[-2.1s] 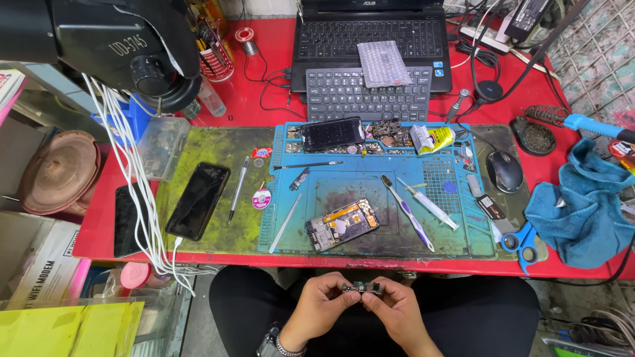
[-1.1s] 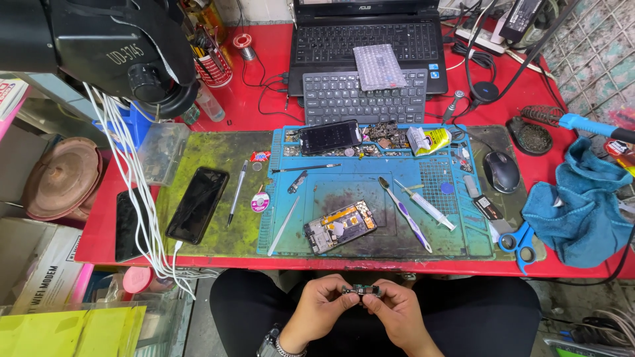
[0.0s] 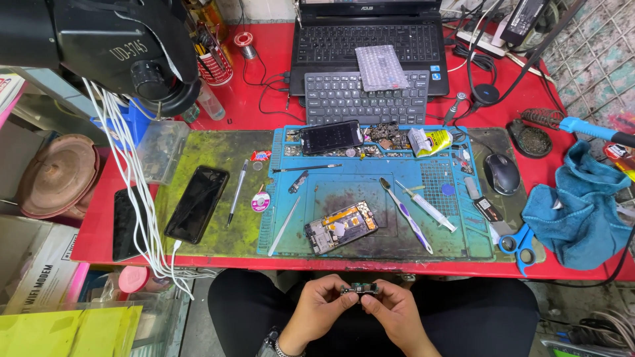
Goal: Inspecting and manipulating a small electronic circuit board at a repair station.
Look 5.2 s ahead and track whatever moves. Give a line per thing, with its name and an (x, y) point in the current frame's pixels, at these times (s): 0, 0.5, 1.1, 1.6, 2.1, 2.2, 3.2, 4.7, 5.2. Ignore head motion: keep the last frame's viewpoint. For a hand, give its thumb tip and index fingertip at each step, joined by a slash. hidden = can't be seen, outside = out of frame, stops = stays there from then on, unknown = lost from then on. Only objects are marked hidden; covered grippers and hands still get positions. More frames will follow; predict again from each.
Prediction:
small green circuit board: (359, 289) (358, 289) (357, 291) (356, 289) (354, 288) (354, 289) (362, 286) (368, 265) (378, 230)
left hand: (357, 293)/(351, 300) (357, 293)/(352, 298) (361, 298)/(354, 301) (361, 294)/(351, 298) (358, 295)/(355, 293) (360, 297)/(361, 286) (344, 286)/(358, 276) (330, 281)/(327, 261) (328, 239)/(332, 242)
right hand: (363, 297)/(365, 304) (366, 296)/(368, 307) (365, 297)/(369, 307) (364, 295)/(365, 303) (366, 295)/(369, 303) (367, 295)/(369, 304) (370, 295)/(370, 274) (382, 270)/(382, 252) (389, 232)/(393, 218)

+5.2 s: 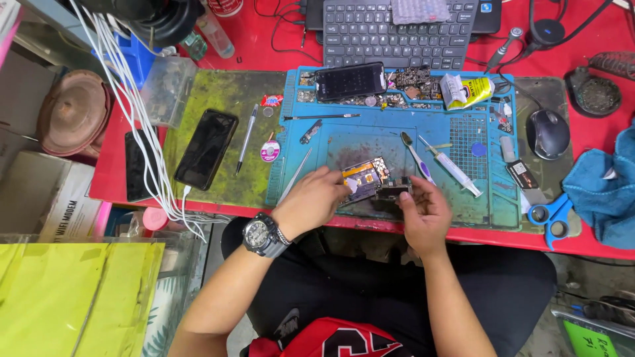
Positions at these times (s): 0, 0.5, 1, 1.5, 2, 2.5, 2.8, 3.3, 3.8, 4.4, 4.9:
left hand: (339, 196)/(342, 200) (349, 178)/(347, 175) (371, 191)/(380, 180) (377, 188)/(384, 179) (378, 180)/(385, 182) (381, 180)/(390, 176) (385, 185)/(391, 174) (385, 185)/(389, 175) (390, 184)/(389, 176) (386, 186)/(388, 175) (383, 185)/(389, 178)
right hand: (405, 193)/(412, 178) (405, 194)/(413, 178) (405, 195)/(413, 179) (405, 195)/(412, 179) (406, 195)/(414, 179) (407, 194)/(414, 178) (409, 193)/(416, 177) (403, 197)/(409, 185) (405, 197)/(411, 189) (402, 198)/(407, 191) (408, 196)/(414, 193)

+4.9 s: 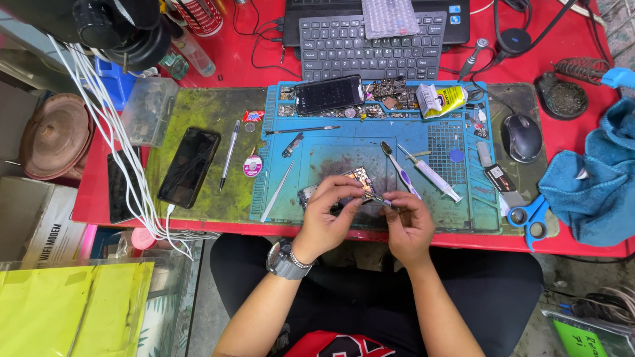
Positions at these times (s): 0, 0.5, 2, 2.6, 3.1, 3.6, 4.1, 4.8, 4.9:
small green circuit board: (376, 198) (371, 205) (368, 206) (366, 204) (361, 205) (338, 190) (354, 193) (362, 218) (362, 219)
left hand: (359, 196)/(364, 190) (349, 203)/(355, 197) (365, 220)/(365, 207) (352, 214)/(361, 217) (347, 211)/(353, 214) (315, 196)/(321, 193) (331, 209)/(334, 209) (349, 231)/(349, 222) (349, 230)/(349, 222)
right hand: (387, 205)/(392, 202) (384, 211)/(385, 212) (373, 211)/(374, 214) (373, 213)/(375, 216) (367, 208)/(367, 207) (353, 198)/(352, 198) (365, 201)/(359, 202) (375, 226)/(364, 234) (373, 229)/(365, 237)

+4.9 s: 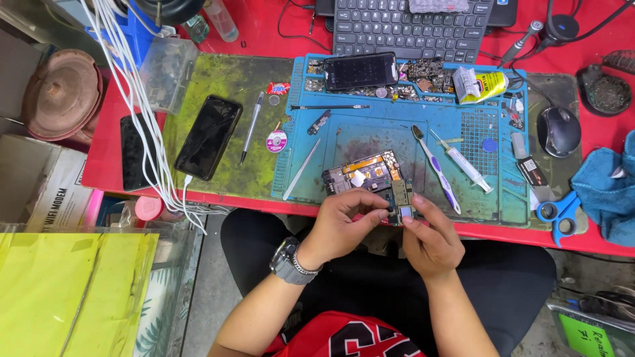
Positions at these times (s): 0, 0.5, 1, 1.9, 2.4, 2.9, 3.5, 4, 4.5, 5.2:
small green circuit board: (400, 201) (399, 202) (398, 204) (392, 210) (396, 211) (398, 213) (406, 223) (408, 230) stops
left hand: (386, 212)/(388, 203) (374, 211)/(392, 198) (384, 214)/(381, 203) (383, 223)/(385, 214) (384, 228)/(384, 214) (387, 228)/(386, 215) (389, 231)/(390, 224) (388, 242)/(393, 235) (389, 244)/(392, 239) (392, 240)/(398, 232)
right hand: (409, 212)/(401, 220) (406, 212)/(400, 218) (407, 216)/(398, 220) (384, 227)/(382, 221) (386, 228)/(390, 230) (387, 227)/(396, 236) (391, 232)/(390, 233) (395, 238)/(391, 236) (396, 237)/(391, 243) (399, 235)/(394, 241)

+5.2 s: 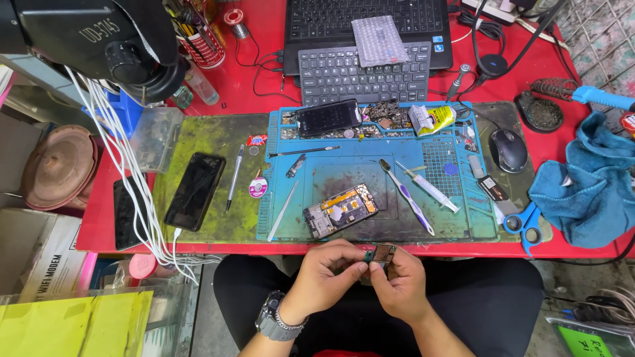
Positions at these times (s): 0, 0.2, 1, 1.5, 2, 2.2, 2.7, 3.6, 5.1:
small green circuit board: (380, 256) (377, 253) (375, 253) (366, 250) (363, 252) (360, 254) (366, 244) (355, 244) (368, 252)
left hand: (365, 266)/(369, 258) (363, 262)/(367, 258) (363, 260)/(367, 258) (354, 255)/(354, 253) (352, 254)/(351, 256) (350, 257)/(348, 259) (357, 249)/(356, 246) (352, 247)/(349, 249) (317, 222)/(318, 208)
right hand: (372, 261)/(368, 268) (368, 261)/(365, 259) (368, 260)/(364, 261) (363, 259)/(361, 262) (361, 260)/(357, 259) (362, 259)/(358, 258) (371, 251)/(367, 246) (361, 255)/(358, 250) (368, 255)/(364, 255)

